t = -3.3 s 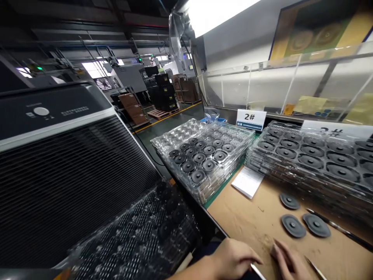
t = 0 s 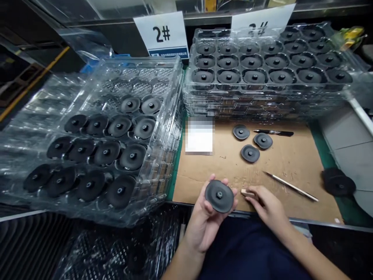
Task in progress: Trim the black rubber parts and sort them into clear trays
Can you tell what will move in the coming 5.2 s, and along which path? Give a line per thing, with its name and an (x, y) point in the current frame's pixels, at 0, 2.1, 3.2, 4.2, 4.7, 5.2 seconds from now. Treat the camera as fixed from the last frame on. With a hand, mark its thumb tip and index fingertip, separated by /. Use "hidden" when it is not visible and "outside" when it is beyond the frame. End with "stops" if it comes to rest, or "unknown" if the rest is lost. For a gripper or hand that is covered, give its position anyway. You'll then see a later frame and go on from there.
black rubber oval part: (219, 195) (277, 216) (245, 204) (263, 214) hidden hidden
cream fan-shaped trimming pad: (247, 192) (299, 191) (269, 194) (276, 206) (274, 196) (269, 180)
left hand: (207, 201)/(215, 179) (271, 224)/(267, 191) (253, 200)/(243, 176) (254, 212)/(261, 189) unknown
right hand: (250, 195)/(246, 190) (293, 195)/(275, 188) (264, 207)/(249, 200) (275, 201)/(265, 195) (277, 201)/(259, 199) (271, 189)/(256, 186)

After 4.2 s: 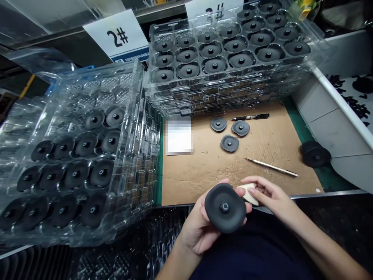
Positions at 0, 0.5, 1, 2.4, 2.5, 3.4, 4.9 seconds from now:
black rubber oval part: (225, 208) hidden hidden hidden hidden (191, 198) hidden
cream fan-shaped trimming pad: (249, 193) (234, 186) (212, 176) (211, 192) (202, 204) (210, 174) (213, 178)
right hand: (251, 188)/(244, 183) (235, 192)/(219, 193) (229, 181)/(215, 181) (232, 203)/(216, 199) (223, 206)/(206, 209) (219, 181)/(211, 175) (220, 188)/(220, 184)

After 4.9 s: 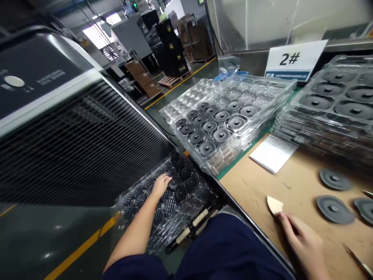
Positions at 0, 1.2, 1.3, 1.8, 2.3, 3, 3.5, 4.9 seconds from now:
black rubber oval part: hidden hidden hidden hidden hidden (324, 235) (278, 211) (298, 210)
cream fan-shaped trimming pad: (274, 205) (288, 205) (288, 205) (288, 205) (288, 205) (288, 205) (288, 205) (310, 190)
left hand: (172, 175)/(171, 171) (257, 199)/(266, 198) (261, 196)/(269, 195) unknown
right hand: (280, 219)/(278, 217) (305, 224)/(297, 206) (328, 238)/(316, 216) unknown

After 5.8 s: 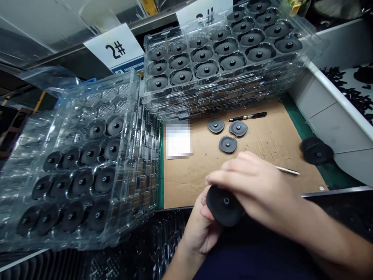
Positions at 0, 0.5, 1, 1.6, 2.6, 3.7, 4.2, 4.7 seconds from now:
black rubber oval part: (226, 202) (205, 191) (203, 191) (214, 188) (219, 207) hidden (203, 193) (204, 183)
cream fan-shaped trimming pad: (223, 185) (231, 185) (191, 192) (199, 197) hidden hidden (229, 178) (185, 198)
left hand: (220, 199)/(226, 182) (184, 199)/(198, 172) (203, 197)/(202, 173) (216, 204)/(212, 176) (210, 203)/(220, 184) unknown
right hand: (219, 191)/(205, 189) (233, 184)/(227, 182) (203, 202)/(187, 200) (220, 211)/(202, 203) (220, 197)/(203, 198) (209, 194)/(197, 189) (229, 180)/(223, 176) (206, 211)/(190, 204)

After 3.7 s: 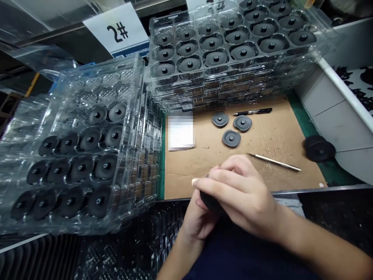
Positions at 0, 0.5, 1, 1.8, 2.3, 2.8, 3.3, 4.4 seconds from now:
black rubber oval part: hidden (208, 182) (210, 172) (213, 186) (217, 187) (221, 189) (209, 185) (233, 201)
cream fan-shaped trimming pad: hidden (236, 170) (196, 184) (242, 173) (225, 171) (203, 169) hidden (224, 166)
right hand: (219, 181)/(205, 176) (234, 171)/(228, 168) (217, 196)/(200, 189) (244, 167)/(238, 163) (222, 188)/(209, 188) (221, 173)/(208, 173) (225, 175)/(217, 172) (242, 202)/(227, 187)

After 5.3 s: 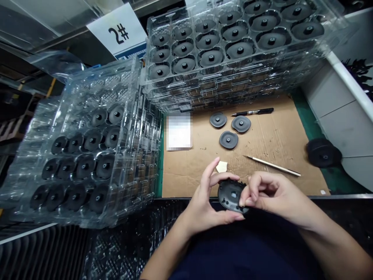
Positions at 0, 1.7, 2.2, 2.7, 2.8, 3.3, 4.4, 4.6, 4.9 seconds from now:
black rubber oval part: (233, 196) (75, 121) stops
black rubber oval part: (228, 139) (228, 139) (227, 141) (225, 156) (228, 165) (206, 181) (201, 190) (204, 200) (214, 201)
cream fan-shaped trimming pad: (221, 166) (221, 166) (221, 166) (221, 166) (221, 166) (221, 166) (192, 195) (190, 182) (225, 197)
right hand: (245, 200)/(256, 201) (229, 174)/(223, 178) (224, 149)/(228, 130) (225, 165)/(225, 145) (227, 177)/(226, 153) (217, 181)/(213, 161) (207, 205)/(190, 197) (211, 207)/(193, 198) (228, 209)/(213, 202)

